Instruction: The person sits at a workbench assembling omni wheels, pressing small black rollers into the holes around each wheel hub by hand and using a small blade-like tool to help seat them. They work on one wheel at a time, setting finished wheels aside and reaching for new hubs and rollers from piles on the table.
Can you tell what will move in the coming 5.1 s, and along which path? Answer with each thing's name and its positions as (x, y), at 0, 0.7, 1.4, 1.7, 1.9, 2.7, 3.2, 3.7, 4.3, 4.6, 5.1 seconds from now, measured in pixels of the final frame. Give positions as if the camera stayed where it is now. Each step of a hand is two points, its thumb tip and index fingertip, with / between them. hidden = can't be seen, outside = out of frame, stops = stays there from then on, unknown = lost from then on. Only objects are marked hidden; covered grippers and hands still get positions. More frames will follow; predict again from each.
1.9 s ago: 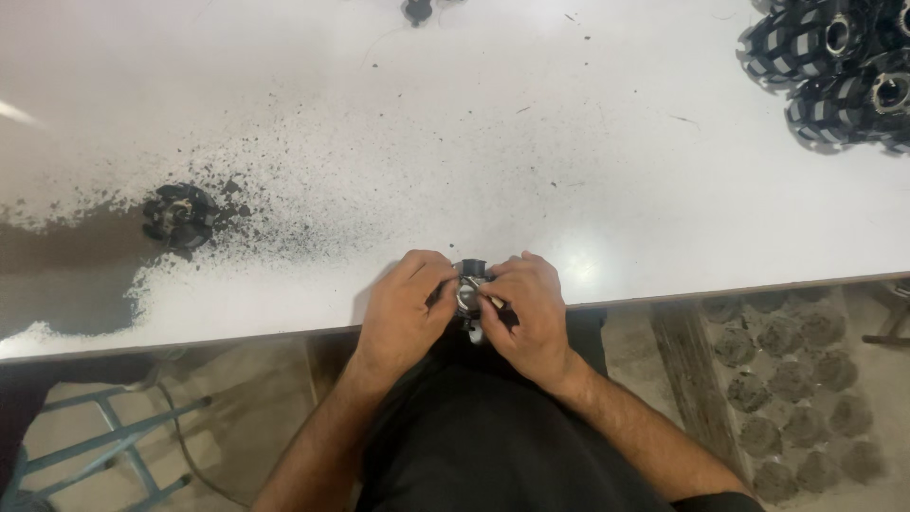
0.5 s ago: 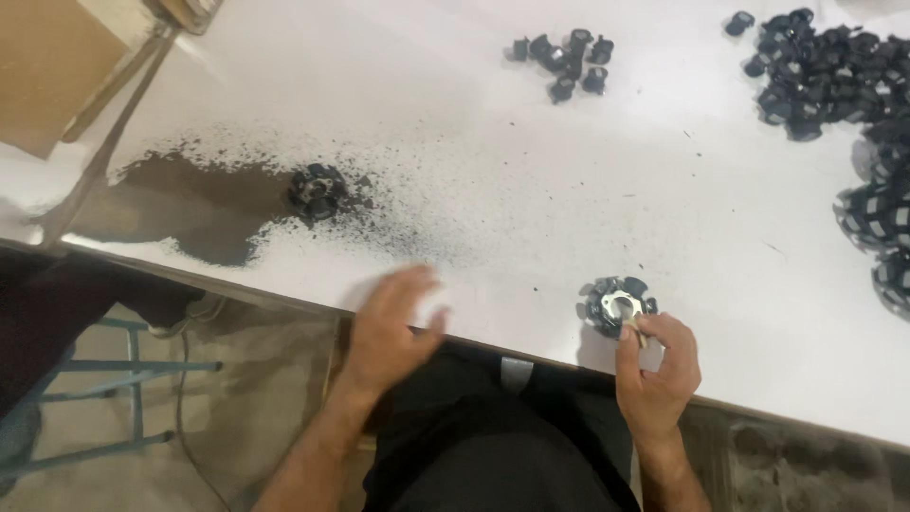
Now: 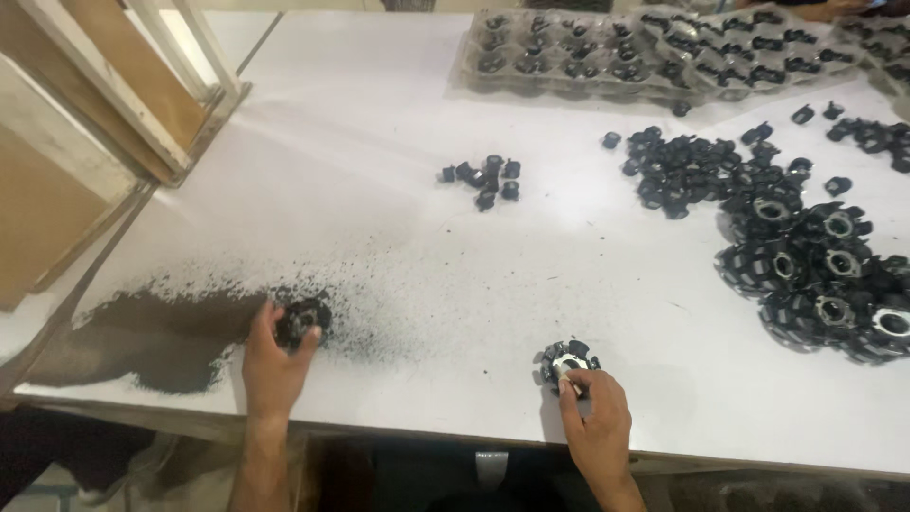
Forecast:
black wheel hub with metal center: (570, 367) (614, 353) (627, 348) stops
black wheel hub with metal center: (303, 321) (448, 384) (458, 389) (464, 388) (465, 387) (467, 382) (475, 381) (477, 379) (481, 395) stops
small blade tool with cream handle: (574, 381) (613, 360) (623, 359) (625, 358) (623, 358) (623, 356) (627, 356) (512, 394) (512, 405) stops
left hand: (320, 326)/(266, 295) (469, 401)/(420, 358) (468, 416)/(453, 340) (478, 413)/(454, 343) (479, 413)/(455, 343) (485, 409)/(456, 343) (500, 405)/(453, 350) (487, 391)/(480, 376) (483, 395)/(479, 389) stops
right hand: (563, 385)/(571, 379) (613, 362)/(622, 355) (621, 369)/(629, 358) (623, 367)/(633, 356) (623, 368)/(631, 356) (623, 365)/(629, 354) (631, 371)/(629, 362) (508, 398)/(514, 383) (504, 408)/(510, 393) stops

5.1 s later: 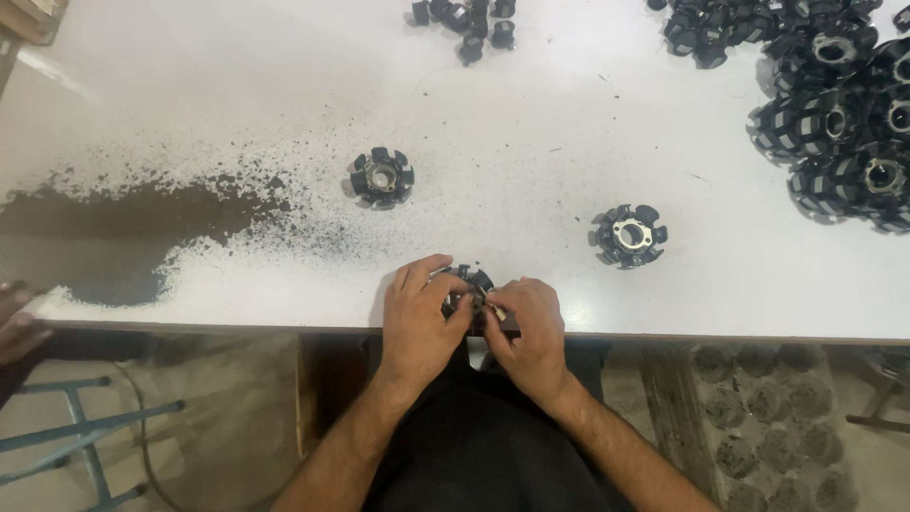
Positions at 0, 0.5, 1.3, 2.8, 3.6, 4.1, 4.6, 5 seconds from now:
small blade tool with cream handle: (496, 310) (493, 308) (494, 308) (526, 279) (493, 290) (495, 294) (493, 293) (494, 310)
left hand: (467, 301)/(462, 288) (463, 303)/(463, 293) (466, 296)/(459, 296) (466, 295)/(456, 278) (454, 281)/(454, 270) (450, 281)/(452, 271) (458, 288)/(460, 276) (456, 293)/(458, 280)
right hand: (486, 310)/(492, 295) (483, 306)/(487, 291) (487, 309)/(493, 295) (527, 285)/(534, 269) (484, 294)/(489, 282) (484, 293)/(491, 282) (484, 293)/(490, 280) (484, 311)/(490, 297)

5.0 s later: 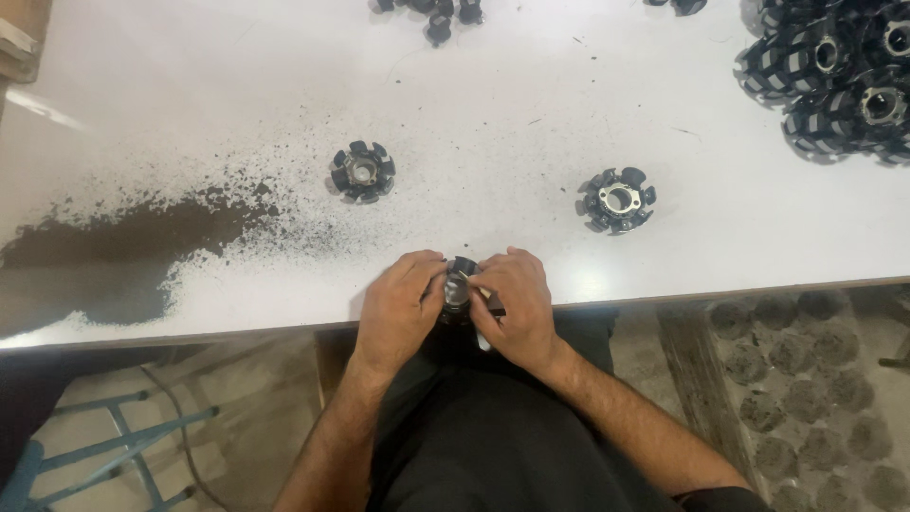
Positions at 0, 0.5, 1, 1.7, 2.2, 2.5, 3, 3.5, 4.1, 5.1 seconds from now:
black wheel hub with metal center: (456, 289) (456, 289) (453, 288) (451, 286) (449, 286) (494, 258) (543, 202) stops
black wheel hub with metal center: (363, 171) (363, 171) (363, 171) (363, 171) (363, 171) (363, 171) (365, 174) (403, 213) (450, 275) (454, 280)
small blade tool with cream handle: (482, 290) (479, 287) (477, 288) (471, 290) (467, 287) (511, 252) (510, 256) (510, 255) (510, 249) (490, 270)
left hand: (443, 277)/(444, 264) (441, 280)/(440, 265) (434, 279)/(434, 267) (430, 287)/(428, 276) (430, 286)/(428, 276) (365, 260)/(358, 252) (393, 199)/(324, 137) (420, 250)/(405, 161) (475, 307)/(435, 256) (412, 309)/(404, 300)
right hand: (473, 292)/(475, 278) (472, 293)/(473, 277) (472, 290)/(471, 277) (467, 292)/(463, 280) (464, 289)/(459, 279) (506, 259)/(509, 248) (510, 260)/(510, 249) (507, 259)/(508, 249) (512, 259)/(513, 249) (481, 273)/(486, 261)

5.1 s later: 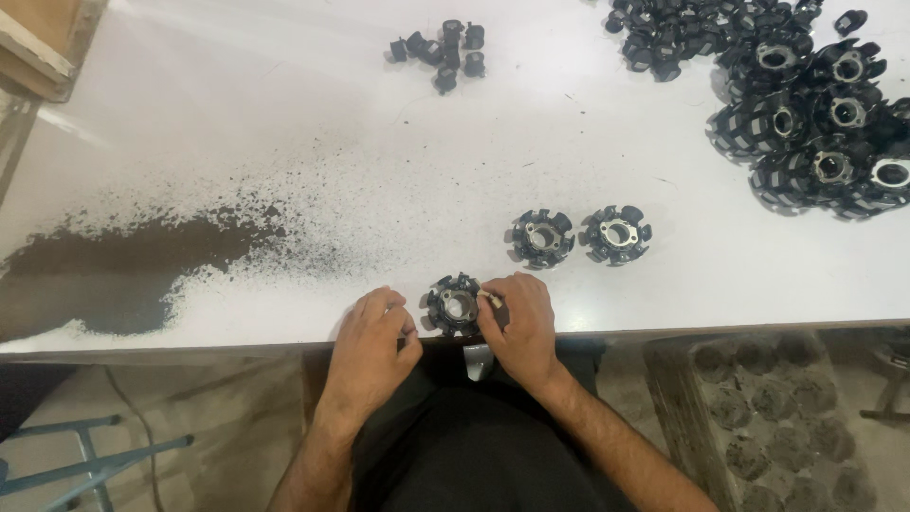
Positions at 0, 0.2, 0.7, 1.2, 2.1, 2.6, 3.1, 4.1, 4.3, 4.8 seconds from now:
small blade tool with cream handle: (489, 297) (489, 296) (491, 315) (490, 316) (490, 313) (487, 314) (486, 313) (499, 305) stops
left hand: (413, 332)/(406, 323) (430, 332)/(423, 306) (465, 308)/(456, 294) (462, 306)/(459, 297) (464, 304)/(457, 301) (462, 303)/(454, 301) (461, 304)/(454, 300) (458, 301)/(449, 293) (455, 300)/(448, 288) (452, 306)/(452, 298)

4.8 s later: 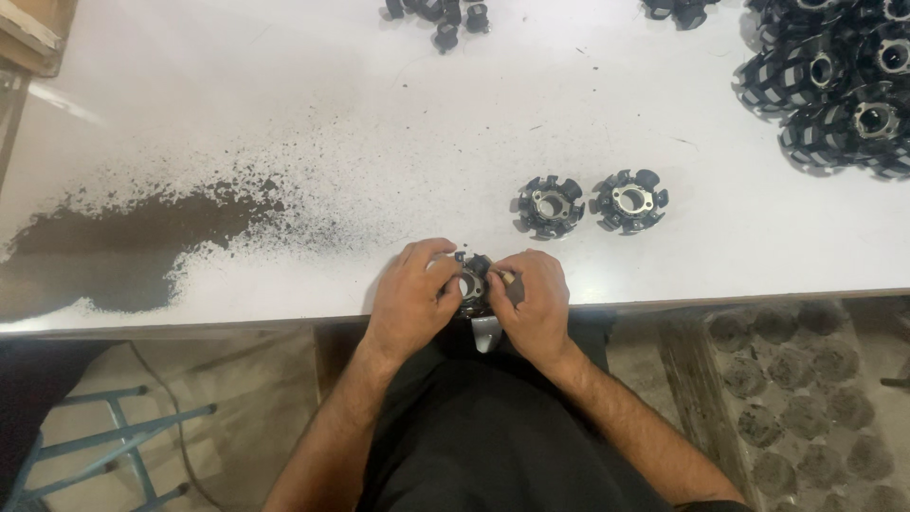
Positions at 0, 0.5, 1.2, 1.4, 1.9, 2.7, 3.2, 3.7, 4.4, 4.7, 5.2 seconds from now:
black wheel hub with metal center: (468, 283) (468, 283) (467, 285) (465, 285) (462, 284) (462, 282) (465, 282) (466, 279) (553, 188) (555, 185) (560, 183)
small blade tool with cream handle: (502, 274) (493, 285) (491, 282) (491, 281) (487, 283) (482, 281) (510, 261) (543, 252) stops
left hand: (455, 278)/(454, 270) (460, 274)/(459, 262) (455, 274)/(456, 261) (449, 276)/(448, 265) (450, 280)/(445, 268) (449, 278)/(446, 267) (433, 267)/(431, 259) (331, 261)/(305, 243) (334, 266)/(309, 246) stops
right hand: (492, 276)/(501, 266) (487, 289)/(492, 276) (485, 284)/(487, 271) (483, 284)/(485, 271) (482, 283)/(483, 273) (475, 281)/(471, 274) (517, 270)/(521, 260) (502, 290)/(513, 262) (520, 229)/(553, 197) (535, 222)/(554, 202) (536, 217)/(556, 202)

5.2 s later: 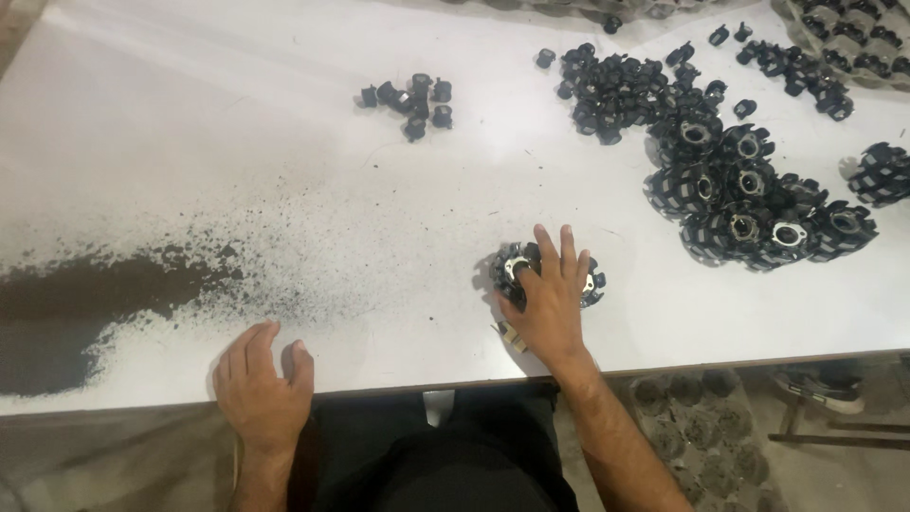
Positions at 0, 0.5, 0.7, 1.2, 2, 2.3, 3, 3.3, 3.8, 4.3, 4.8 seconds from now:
black wheel hub with metal center: (583, 282) (593, 285) (594, 293) (830, 332) hidden hidden hidden hidden hidden hidden hidden
black wheel hub with metal center: (519, 280) (594, 277) (597, 286) (836, 327) hidden hidden hidden hidden hidden hidden hidden
black wheel hub with metal center: (522, 269) (600, 270) (603, 281) (846, 321) hidden hidden hidden hidden hidden hidden hidden
small blade tool with cream handle: (509, 336) (509, 336) (509, 336) (509, 336) (509, 336) (501, 323) (513, 315) (516, 313) (513, 314) (512, 313) (524, 304)
small black roller: (414, 128) (414, 128) (414, 128) (414, 128) (414, 128) (414, 128) (414, 128) (414, 128) (414, 128) (413, 123) (426, 258)
left hand: (295, 345)/(273, 326) (293, 345)/(273, 328) (291, 345)/(272, 329) (288, 334)/(264, 316) (298, 334)/(277, 316) (406, 331)/(384, 291) (288, 409)/(269, 393) (376, 332)/(352, 310) (385, 310)/(372, 294) (433, 105)/(407, 91) (429, 270)/(424, 258)
right hand: (499, 297)/(517, 284) (567, 295)/(595, 287) (573, 316)/(604, 298) (786, 310)/(841, 316) (563, 327)/(572, 310) (509, 335)/(517, 320) (513, 322)/(523, 314) (516, 319)/(524, 312) (516, 323)/(524, 316) (515, 320)/(521, 312) (520, 304)/(527, 288)

